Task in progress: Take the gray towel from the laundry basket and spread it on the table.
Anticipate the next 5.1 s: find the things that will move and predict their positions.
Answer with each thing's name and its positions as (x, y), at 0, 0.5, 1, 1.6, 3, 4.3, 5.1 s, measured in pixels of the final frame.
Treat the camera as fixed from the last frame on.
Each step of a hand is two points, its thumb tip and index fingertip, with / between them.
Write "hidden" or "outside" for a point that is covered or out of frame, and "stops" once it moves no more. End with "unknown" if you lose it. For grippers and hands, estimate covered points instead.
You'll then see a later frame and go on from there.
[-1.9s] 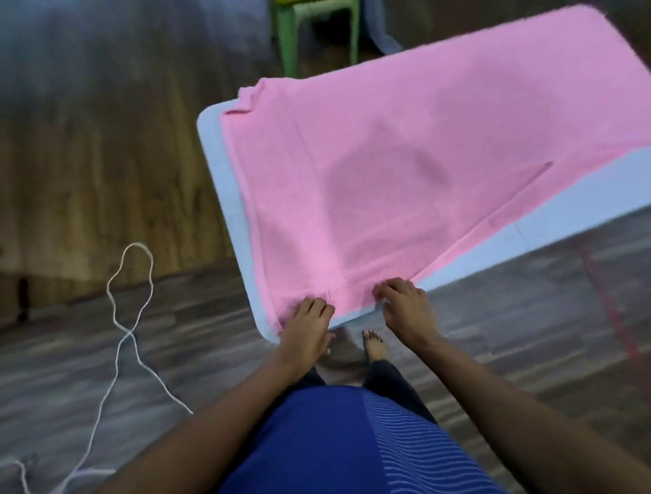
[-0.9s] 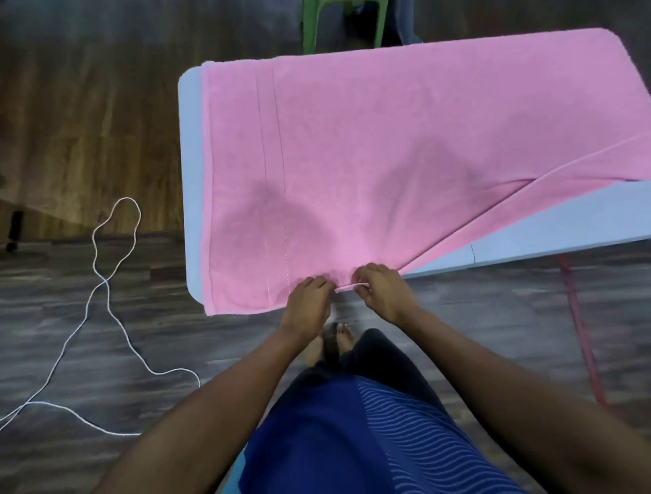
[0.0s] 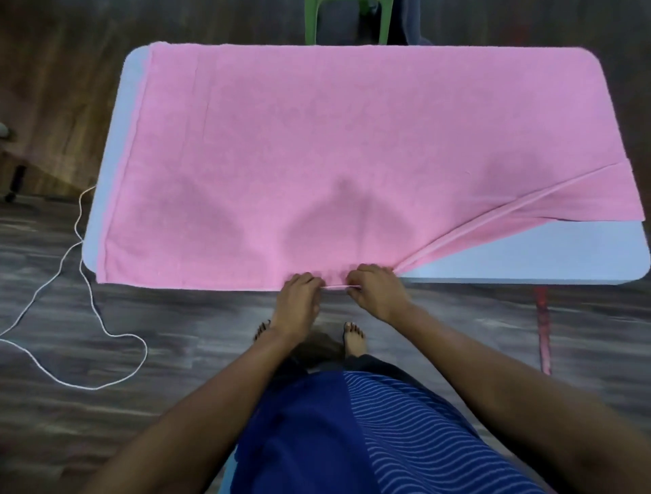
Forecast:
pink towel: (371, 158) (360, 167) (338, 168) (379, 170) (334, 174) stops
left hand: (313, 299)/(322, 291) (320, 287)/(327, 279) (412, 291)/(416, 290) (520, 306)/(519, 284) (478, 270)/(476, 269) outside outside
right hand: (350, 288)/(349, 283) (432, 290)/(428, 284) (459, 286)/(461, 280) (556, 290)/(550, 289) (552, 247)/(538, 246) outside (13, 132)/(14, 129)

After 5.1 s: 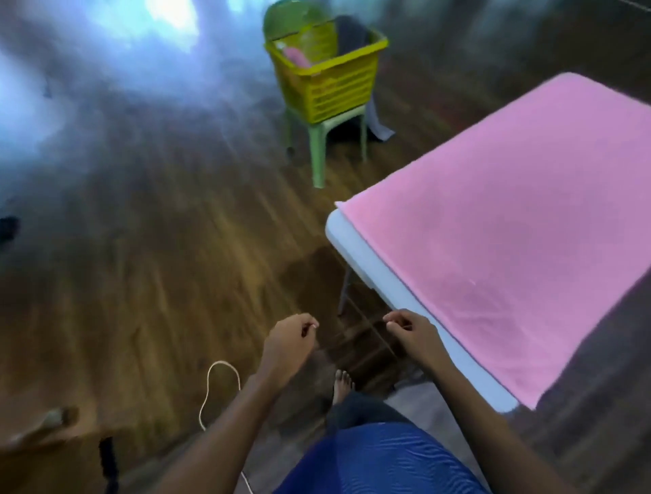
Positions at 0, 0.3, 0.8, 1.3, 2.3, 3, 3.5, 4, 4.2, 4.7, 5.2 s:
pink towel: (529, 219) (529, 219) (529, 219) (531, 206) (532, 203) (532, 201) (532, 204) (533, 206) (530, 205) (527, 208) (527, 210)
left hand: (310, 325)/(318, 325) (361, 271)/(367, 274) (359, 230)/(371, 230) (339, 228)/(358, 227) (367, 216)/(368, 214) (358, 212)/(363, 209) (354, 219)/(362, 216) (363, 208)/(367, 204) (357, 214)/(364, 214) (364, 215)/(358, 220) (355, 221)/(367, 215)
right hand: (388, 326)/(383, 323) (438, 319)/(432, 313) (474, 362)/(481, 346) (473, 385)/(480, 366) (502, 381)/(499, 367) (504, 377)/(513, 369) (493, 365)/(498, 358) (498, 361)/(502, 358) (481, 364)/(487, 358) (491, 358)/(491, 363) (487, 364)/(496, 353)

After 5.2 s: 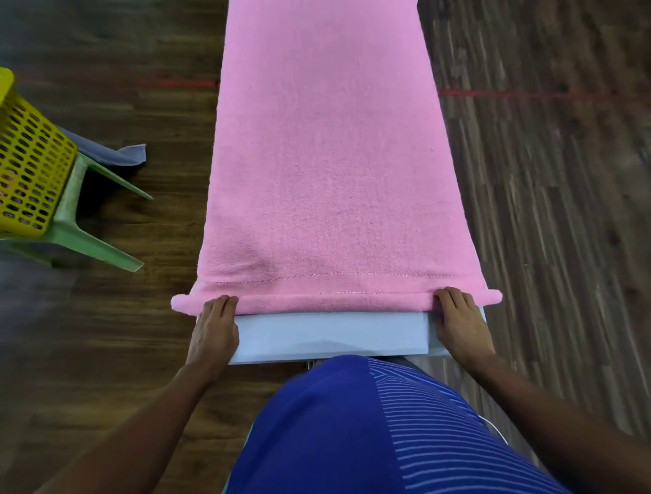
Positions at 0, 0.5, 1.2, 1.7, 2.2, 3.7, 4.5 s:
left hand: (226, 328)/(230, 306) (226, 305)/(225, 297) (234, 303)/(234, 312) (233, 323)/(240, 299) (235, 301)/(239, 295) (236, 300)/(238, 297) (225, 300)/(231, 285)
right hand: (443, 318)/(440, 304) (444, 295)/(443, 289) (434, 301)/(430, 300) (434, 316)/(430, 299) (439, 294)/(439, 290) (434, 288)/(431, 284) (438, 293)/(432, 279)

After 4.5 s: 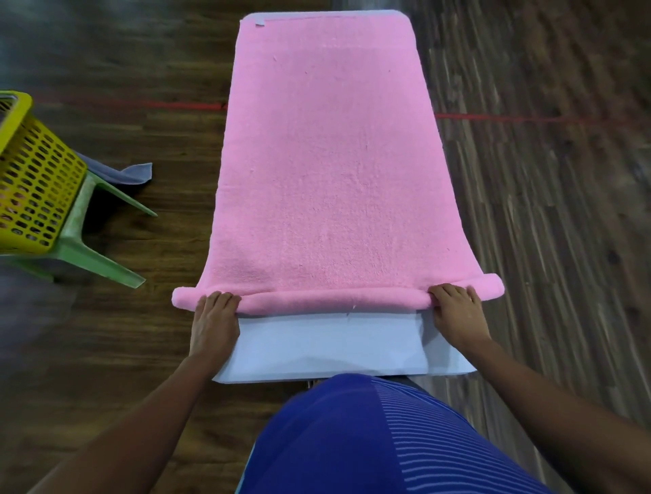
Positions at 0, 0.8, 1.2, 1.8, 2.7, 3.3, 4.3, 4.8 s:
pink towel: (334, 175) (335, 180) (335, 188) (333, 181) (337, 190) (338, 198) (336, 198) (337, 209)
left hand: (228, 318)/(235, 303) (232, 325)/(236, 301) (234, 308)/(236, 304) (233, 309)/(238, 295) (235, 315)/(238, 299) (239, 303)/(241, 300) (232, 316)/(237, 290) (235, 291)/(235, 280)
right hand: (440, 312)/(433, 298) (436, 321)/(430, 302) (435, 300)/(433, 293) (431, 302)/(424, 287) (428, 309)/(423, 293) (430, 299)/(429, 291) (430, 313)/(426, 288) (426, 283)/(429, 278)

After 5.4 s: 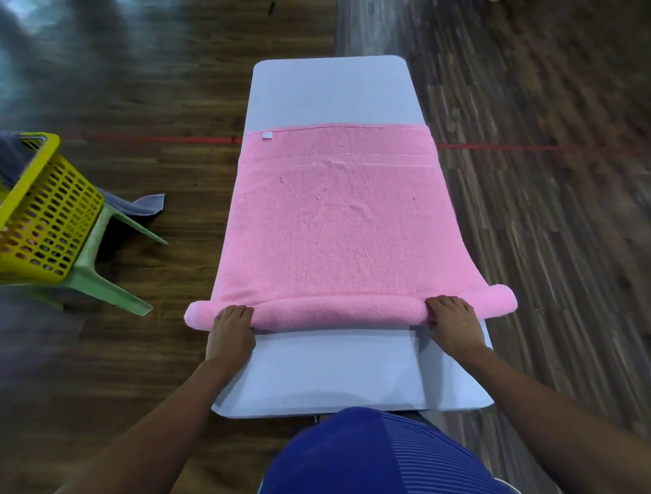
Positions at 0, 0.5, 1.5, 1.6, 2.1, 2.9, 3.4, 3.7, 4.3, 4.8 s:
pink towel: (344, 236) (345, 248) (347, 255) (346, 254) (348, 277) (348, 273) (351, 285) (351, 283) (351, 294) (350, 309)
left hand: (247, 329)/(250, 317) (243, 320)/(246, 315) (248, 324)/(252, 314) (250, 339)/(253, 314) (257, 327)/(253, 329) (257, 335)/(255, 324) (253, 329)/(252, 318) (257, 335)/(254, 317) (262, 332)/(257, 315) (263, 327)/(251, 330)
right hand: (436, 325)/(432, 312) (440, 312)/(440, 311) (435, 335)/(433, 318) (437, 348)/(430, 316) (431, 320)/(429, 315) (433, 325)/(433, 316) (432, 346)/(434, 328) (430, 337)/(429, 319) (432, 310)/(438, 305) (425, 327)/(425, 320)

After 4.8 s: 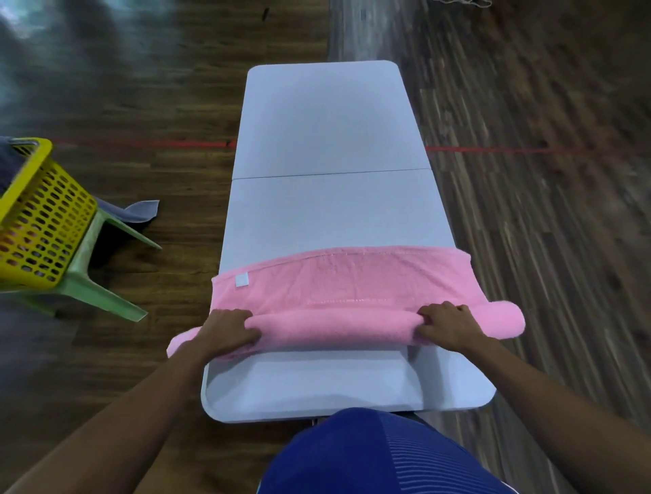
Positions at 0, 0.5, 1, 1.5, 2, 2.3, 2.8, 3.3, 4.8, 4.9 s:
pink towel: (346, 311) (344, 301) (343, 312) (345, 293) (341, 255) (339, 247) (342, 290) (342, 291) (248, 320) (201, 338)
left hand: (259, 330)/(247, 333) (253, 336)/(248, 307) (249, 327)/(250, 319) (251, 325)/(244, 284) (260, 269)/(249, 257) (276, 277)/(257, 276) (336, 303)/(307, 301) (337, 315)/(319, 315) (148, 376)/(130, 359) (85, 408)/(70, 393)
right hand: (420, 327)/(420, 320) (417, 339)/(424, 307) (419, 316)/(419, 305) (412, 318)/(419, 279) (409, 262)/(421, 245) (396, 267)/(417, 260) (353, 294)/(376, 295) (350, 286)/(380, 287) (226, 328)/(228, 279) (179, 346)/(178, 294)

